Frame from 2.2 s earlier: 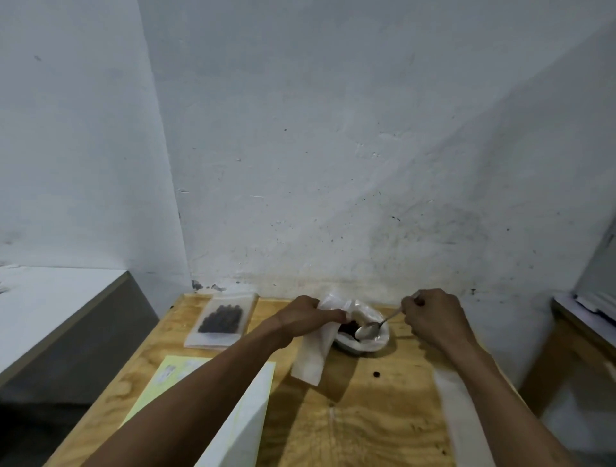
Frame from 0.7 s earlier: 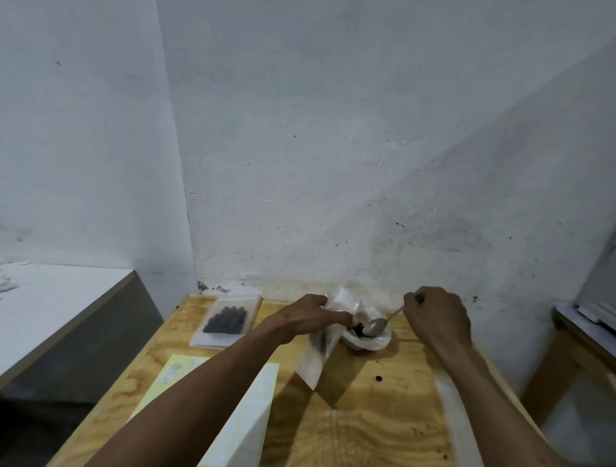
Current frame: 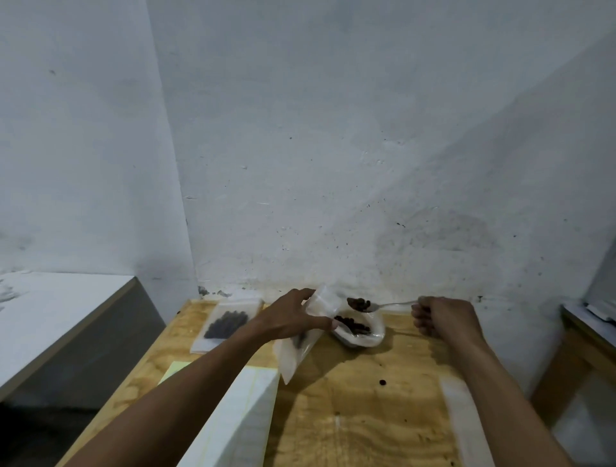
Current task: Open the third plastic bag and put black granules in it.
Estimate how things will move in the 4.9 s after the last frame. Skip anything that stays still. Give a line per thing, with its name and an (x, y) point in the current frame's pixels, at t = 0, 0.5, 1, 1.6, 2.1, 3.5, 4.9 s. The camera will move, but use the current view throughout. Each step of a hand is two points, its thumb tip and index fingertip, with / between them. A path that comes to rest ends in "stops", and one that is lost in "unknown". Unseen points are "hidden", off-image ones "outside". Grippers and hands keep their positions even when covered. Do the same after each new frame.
metal spoon: (385, 305) (351, 276) (381, 326) (382, 308) (344, 285) (390, 336) (390, 336)
translucent zip pouch: (302, 342) (291, 343) (326, 336) (298, 335) (278, 342) (315, 326) (229, 302)
left hand: (336, 320)/(327, 297) (325, 318)/(316, 299) (357, 308)/(350, 310) (328, 312)/(320, 296) (311, 319)/(301, 310) (309, 276)/(311, 279) (209, 307)/(209, 302)
right hand: (419, 304)/(416, 308) (379, 268)/(371, 278) (402, 312)/(403, 337) (414, 307)/(405, 315) (372, 275)/(364, 295) (321, 283)/(325, 271) (240, 305)/(259, 294)

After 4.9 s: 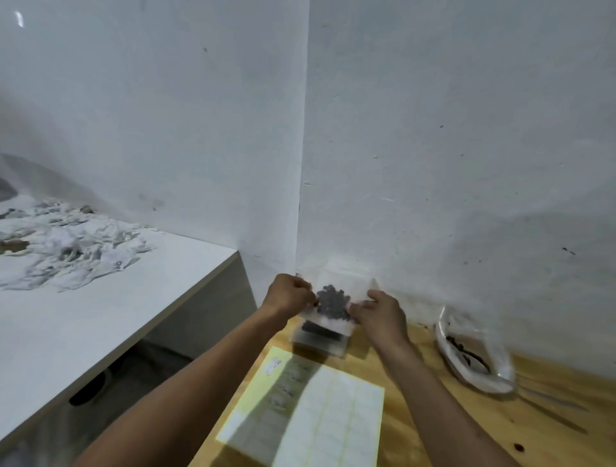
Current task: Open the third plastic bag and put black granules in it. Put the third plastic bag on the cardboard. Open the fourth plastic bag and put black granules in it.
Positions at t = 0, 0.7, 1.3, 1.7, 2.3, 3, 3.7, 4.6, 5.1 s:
translucent zip pouch: (335, 300) (328, 321) stops
translucent zip pouch: hidden hidden hidden hidden hidden hidden (560, 407) outside (567, 414)
left hand: (314, 300)/(314, 295) (329, 292)/(324, 281) (585, 458)/(563, 433) outside outside (529, 332)/(511, 306) (424, 291)/(410, 316) (475, 396)/(462, 314) (483, 363)/(447, 312)
right hand: (347, 307)/(365, 298) (366, 295)/(385, 286) outside outside outside (541, 294)/(534, 311) (467, 328)/(467, 358) (479, 355)/(486, 363) (535, 327)/(540, 342)

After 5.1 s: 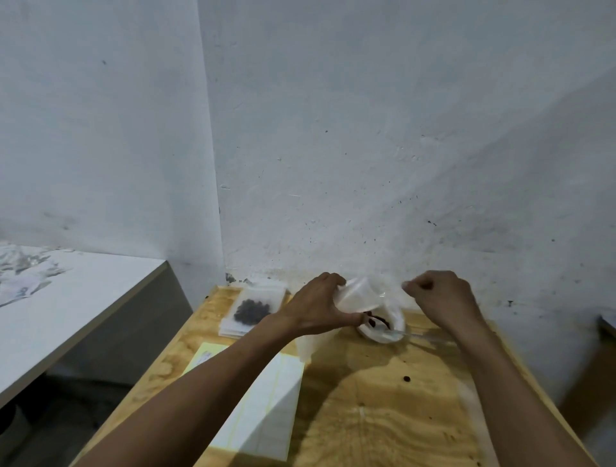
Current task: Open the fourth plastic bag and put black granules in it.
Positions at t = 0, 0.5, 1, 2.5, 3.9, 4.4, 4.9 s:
metal spoon: (412, 335) (410, 323) (412, 331) (402, 327) (401, 328) (395, 322) (390, 277)
translucent zip pouch: (342, 308) (354, 320) (358, 313) (353, 305) (352, 308) (337, 304) (318, 316)
left hand: (368, 316)/(346, 283) (386, 288)/(364, 298) (383, 290)/(365, 304) (378, 286)/(365, 293) (383, 291)/(365, 295) (355, 280)/(338, 285) (354, 303)/(335, 286)
right hand: (403, 282)/(409, 293) (432, 318)/(440, 340) (433, 328)/(428, 343) (422, 324)/(420, 339) (423, 306)/(426, 329) (419, 324)/(412, 335) (422, 270)/(419, 287)

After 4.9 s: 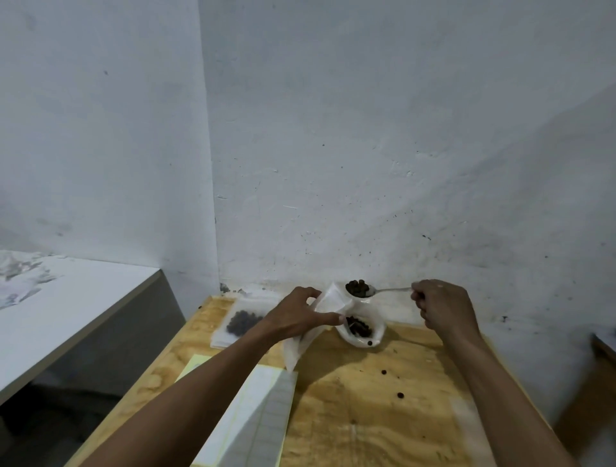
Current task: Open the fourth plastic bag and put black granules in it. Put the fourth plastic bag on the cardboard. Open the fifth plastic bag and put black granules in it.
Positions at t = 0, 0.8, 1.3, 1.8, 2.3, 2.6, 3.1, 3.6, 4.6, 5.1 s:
metal spoon: (385, 290) (376, 341) (372, 364) stops
translucent zip pouch: (311, 329) (312, 315) (336, 318) (325, 330) (319, 342) (299, 322) (263, 301) (251, 314) stops
translucent zip pouch: (470, 431) (470, 431) (470, 431) (470, 431) (470, 431) (470, 431) (470, 431) (470, 431) (470, 431) outside
left hand: (347, 317)/(329, 299) (335, 285)/(308, 282) (339, 269)/(321, 274) (325, 280)/(324, 288) (317, 286)/(318, 295) (295, 271)/(294, 280) (258, 293)/(250, 295) (238, 313)/(229, 318) (471, 416)/(445, 378) (505, 402)/(453, 371)
right hand: (416, 285)/(413, 302) (376, 356)/(382, 339) (340, 337)/(338, 332) (344, 294)/(351, 278) (336, 298)/(358, 313) (332, 283)/(337, 300) (272, 299)/(276, 307) (254, 304)/(266, 321) (507, 401)/(536, 425) (525, 413)/(520, 398)

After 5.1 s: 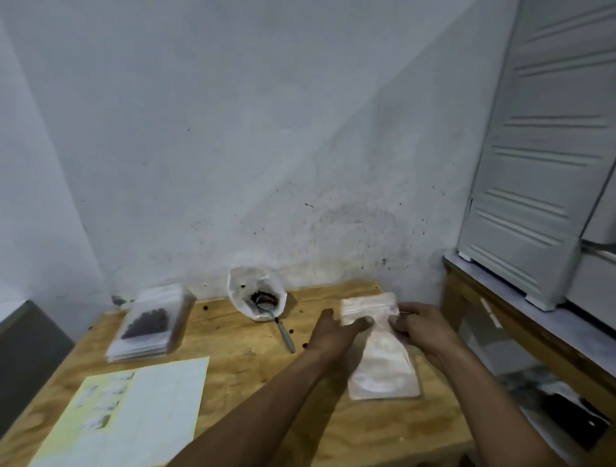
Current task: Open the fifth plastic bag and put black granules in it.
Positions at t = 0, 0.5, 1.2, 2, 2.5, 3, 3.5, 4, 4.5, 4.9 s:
metal spoon: (277, 324) (277, 324) (277, 324) (277, 324) (277, 324) (279, 315) (287, 304) (286, 306) (285, 280) (268, 263)
translucent zip pouch: (378, 347) (271, 232) (235, 279) (217, 281) (208, 302) (228, 320) (233, 299) (224, 314) (208, 317) (210, 316)
left hand: (375, 321)/(343, 312) (270, 242)/(273, 236) (222, 252)/(217, 273) (249, 296)/(241, 241) (254, 292)/(245, 265) (264, 287)/(254, 292) (260, 275)/(260, 285) (257, 285)/(251, 292) (248, 299)/(241, 288) (251, 298)/(243, 288)
right hand: (391, 324)/(389, 315) (290, 218)/(289, 239) (238, 245)/(247, 264) (254, 264)/(262, 260) (249, 262)/(248, 259) (282, 321)/(288, 318) (293, 288)/(303, 304) (295, 295)/(304, 313) (307, 271)/(312, 285) (284, 253)/(292, 269)

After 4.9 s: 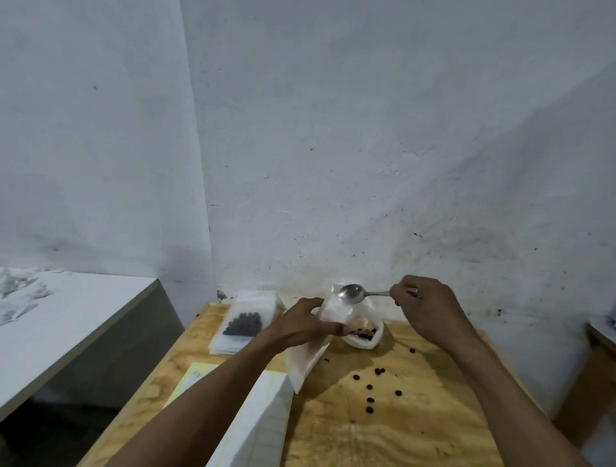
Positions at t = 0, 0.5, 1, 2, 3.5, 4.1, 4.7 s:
metal spoon: (372, 294) (386, 319) (399, 342) (392, 343) (389, 350) (396, 334) (389, 307)
translucent zip pouch: (314, 342) (340, 360) (328, 345) (347, 342) (356, 347) (318, 333) (311, 334)
left hand: (349, 328)/(340, 313) (382, 332)/(367, 331) (368, 326)/(356, 320) (379, 321)/(372, 324) (384, 320)/(372, 326) (343, 336)/(343, 321) (336, 321)/(336, 321)
right hand: (395, 288)/(401, 308) (389, 330)/(397, 344) (419, 341)/(416, 360) (404, 321)/(413, 344) (399, 345)/(395, 369) (425, 327)/(431, 349) (404, 295)/(419, 319)

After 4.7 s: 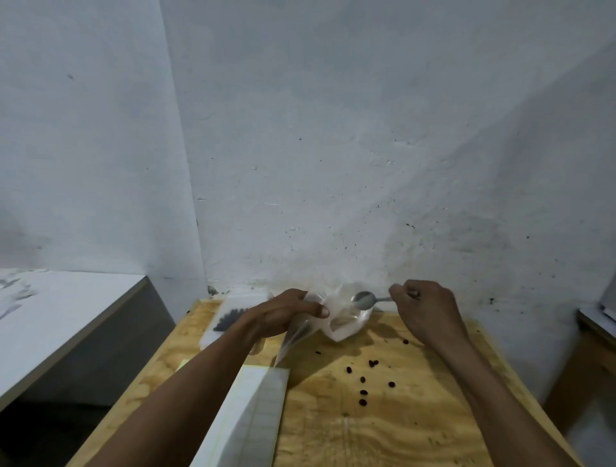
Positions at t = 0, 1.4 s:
metal spoon: (380, 299) (358, 342)
translucent zip pouch: (302, 328) (325, 324)
left hand: (327, 315)/(328, 315) (344, 297)/(338, 310)
right hand: (396, 287)/(411, 311) (373, 340)/(370, 355)

